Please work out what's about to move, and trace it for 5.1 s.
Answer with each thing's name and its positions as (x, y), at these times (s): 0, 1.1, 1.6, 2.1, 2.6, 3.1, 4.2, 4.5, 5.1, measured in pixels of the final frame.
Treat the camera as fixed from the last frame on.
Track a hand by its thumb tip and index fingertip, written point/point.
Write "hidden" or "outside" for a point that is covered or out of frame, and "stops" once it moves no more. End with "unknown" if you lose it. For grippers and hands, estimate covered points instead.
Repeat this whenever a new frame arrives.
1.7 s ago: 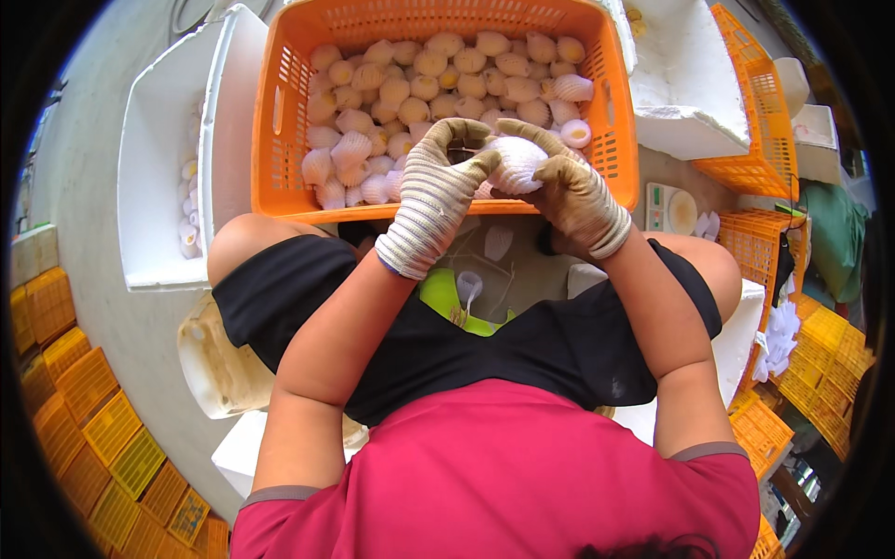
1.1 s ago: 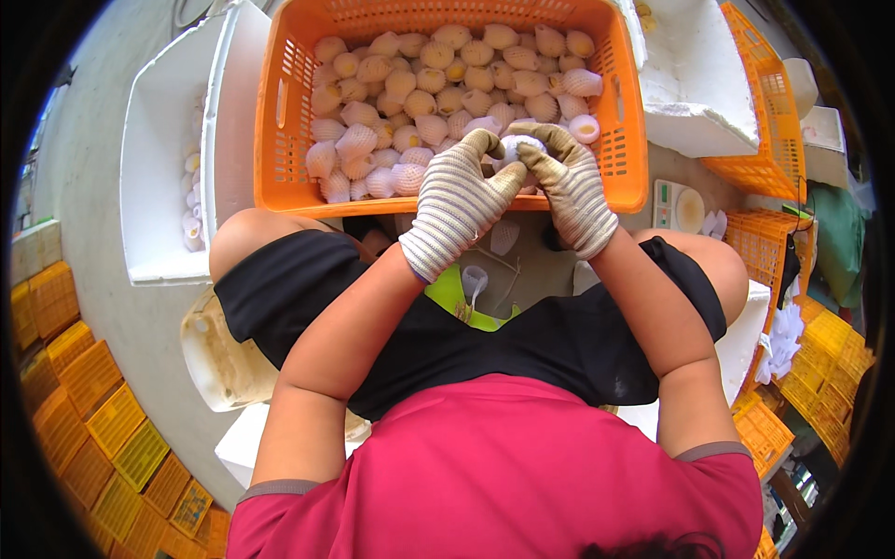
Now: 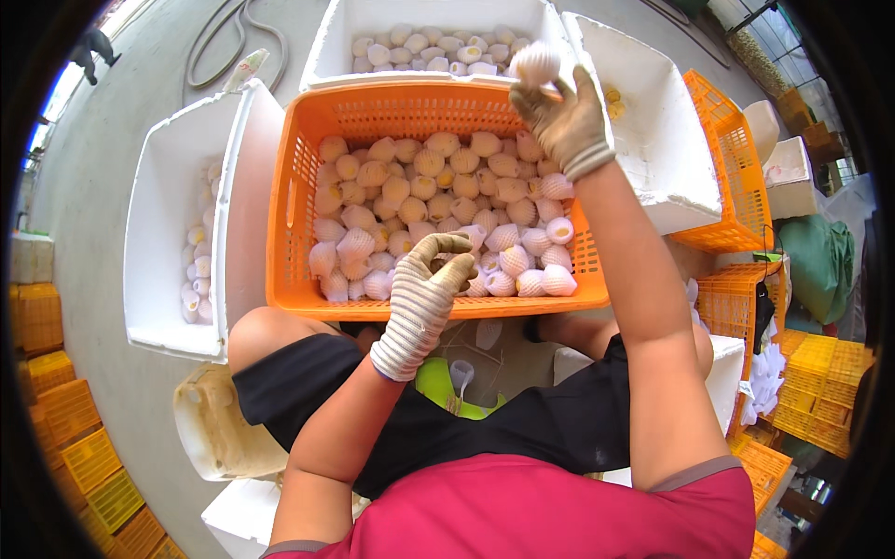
left hand: (467, 255)/(470, 244) (505, 278)/(500, 249) (489, 265)/(505, 257) (491, 266)/(500, 247) (495, 285)/(498, 244) (492, 263)/(492, 263) (485, 264)/(496, 284) (477, 245)/(453, 212) (277, 221)/(290, 204)
right hand: (577, 68)/(541, 72) (504, 277)/(498, 252) (521, 266)/(519, 260) (522, 258)/(512, 253) (522, 258)/(511, 251) (531, 242)/(501, 263) (511, 249)/(488, 280) (481, 231)/(449, 244) (407, 203)/(406, 193)

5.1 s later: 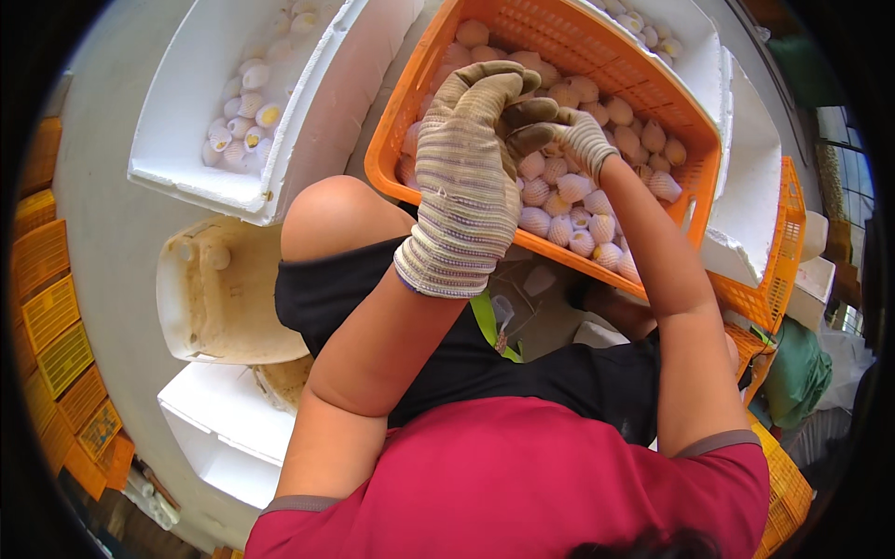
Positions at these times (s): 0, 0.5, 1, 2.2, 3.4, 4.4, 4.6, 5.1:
yellow fruit in white foam net: hidden hidden (529, 200) (622, 231) (609, 228) (606, 233) (610, 234) (659, 32)
left hand: (496, 78)/(514, 69) (516, 84)/(529, 78) (567, 115)/(568, 108) (624, 207)/(617, 209) (592, 190)/(609, 214) (601, 200)/(602, 212) (610, 234)/(608, 190) (617, 167)/(605, 131)
right hand: (538, 127)/(536, 115) (496, 218)/(487, 185) (524, 201)/(522, 183) (645, 243)/(613, 207) (641, 255)/(639, 215) (633, 221)/(613, 201) (623, 213)/(587, 201) (700, 55)/(655, 39)

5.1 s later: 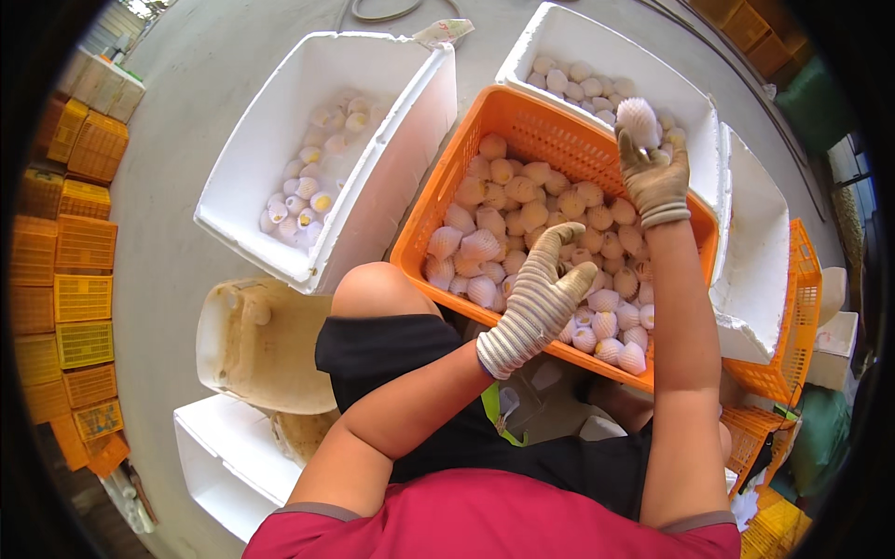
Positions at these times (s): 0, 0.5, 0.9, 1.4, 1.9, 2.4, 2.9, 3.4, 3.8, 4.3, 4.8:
yellow fruit in white foam net: hidden hidden hidden (614, 288) (627, 322) (613, 317) (618, 302) (532, 215) (291, 174) hidden hidden
left hand: (585, 261)/(577, 230) (473, 193)/(478, 181) (489, 202)/(490, 189) (597, 286)/(603, 256) (615, 326)/(625, 287) (597, 291)/(606, 288) (607, 306)/(605, 276) (564, 233)/(531, 193) (400, 185)/(408, 173) (420, 189)/(427, 177) (592, 326)/(623, 270)
right hand: (675, 135)/(636, 130) (537, 255)/(553, 238) (519, 221)/(535, 203) (630, 268)/(601, 277) (637, 297)/(610, 298) (615, 304)/(618, 295) (619, 297)/(618, 291) (543, 197)/(523, 195) (469, 179)/(472, 166) (475, 234)/(491, 220) (634, 264)/(588, 285)

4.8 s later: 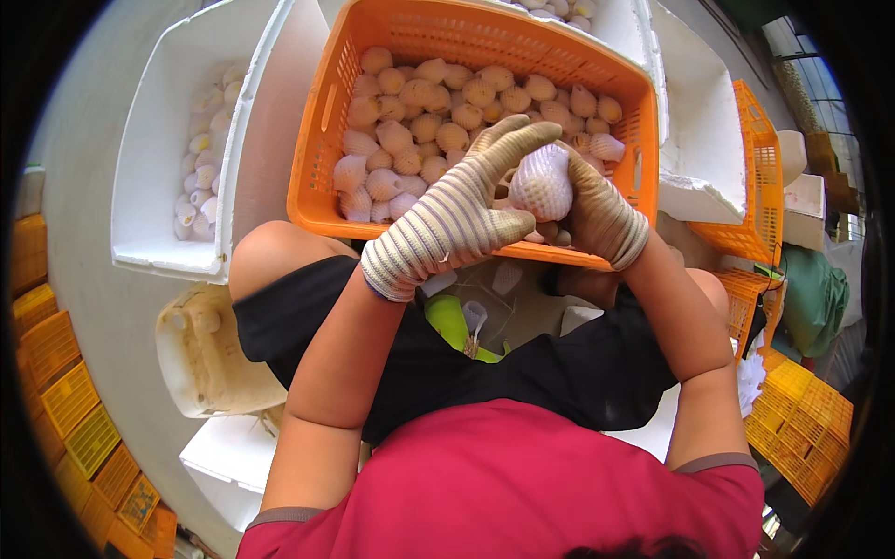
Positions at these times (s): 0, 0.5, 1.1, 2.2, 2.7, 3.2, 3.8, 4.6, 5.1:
yellow fruit in white foam net: (541, 183) (546, 183) (525, 187) (534, 166) (539, 174) (501, 143) (157, 209) hidden hidden
yellow fruit in white foam net: hidden hidden hidden hidden hidden hidden hidden (480, 171) (538, 191)
left hand: (531, 214)/(551, 141) (532, 172)/(529, 168) (503, 158)/(529, 178) (524, 196)/(519, 117) (535, 201)/(512, 143) (536, 193)/(507, 195) (296, 108)/(314, 94) (454, 136)/(436, 104) (526, 194)/(520, 175)
right hand: (566, 134)/(517, 170) (560, 175)/(543, 171) (553, 183)/(542, 165) (559, 194)/(521, 141) (522, 225)/(532, 150) (539, 162)/(512, 144) (418, 126)/(418, 118) (489, 144)/(470, 157) (532, 211)/(533, 168)

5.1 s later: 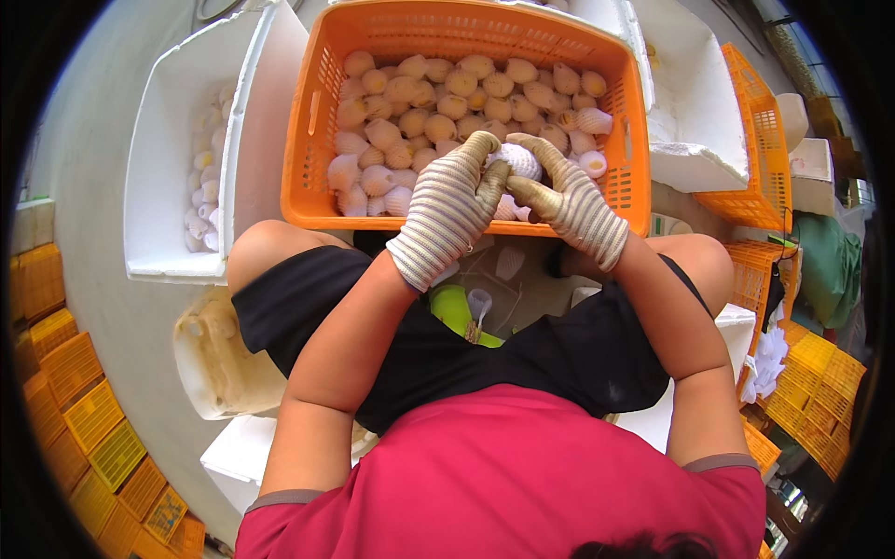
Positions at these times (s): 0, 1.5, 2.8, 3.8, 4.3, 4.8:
yellow fruit in white foam net: (515, 165) (492, 161) (504, 134) hidden hidden hidden
yellow fruit in white foam net: hidden hidden hidden hidden (473, 136) (511, 169)
left hand: (502, 169)/(495, 152) (515, 189)/(493, 130) (410, 92)/(409, 84) (299, 114)/(320, 101) (423, 113)/(414, 105) (496, 158)/(490, 159)
right hand: (508, 184)/(510, 144) (512, 197)/(515, 179) (530, 103)/(489, 122) (457, 174)/(447, 144) (472, 109)/(464, 129) (522, 148)/(499, 152)

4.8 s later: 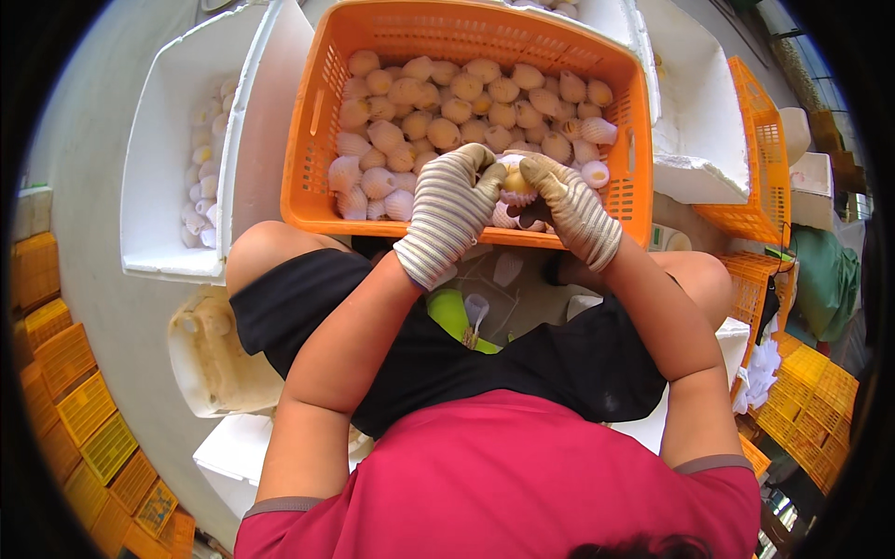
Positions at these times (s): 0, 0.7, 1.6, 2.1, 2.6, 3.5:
yellow fruit in white foam net: hidden hidden hidden (465, 150) (502, 164) (490, 159)
left hand: (502, 168)/(495, 168) (532, 199)/(511, 173) (266, 127)/(277, 106) (369, 109)/(376, 98) (505, 172)/(494, 143) (489, 147)/(487, 150)
right hand: (528, 159)/(504, 161) (520, 148)/(482, 163) (439, 179)/(445, 146) (477, 137)/(454, 150) (518, 163)/(501, 159) (507, 166)/(515, 150)

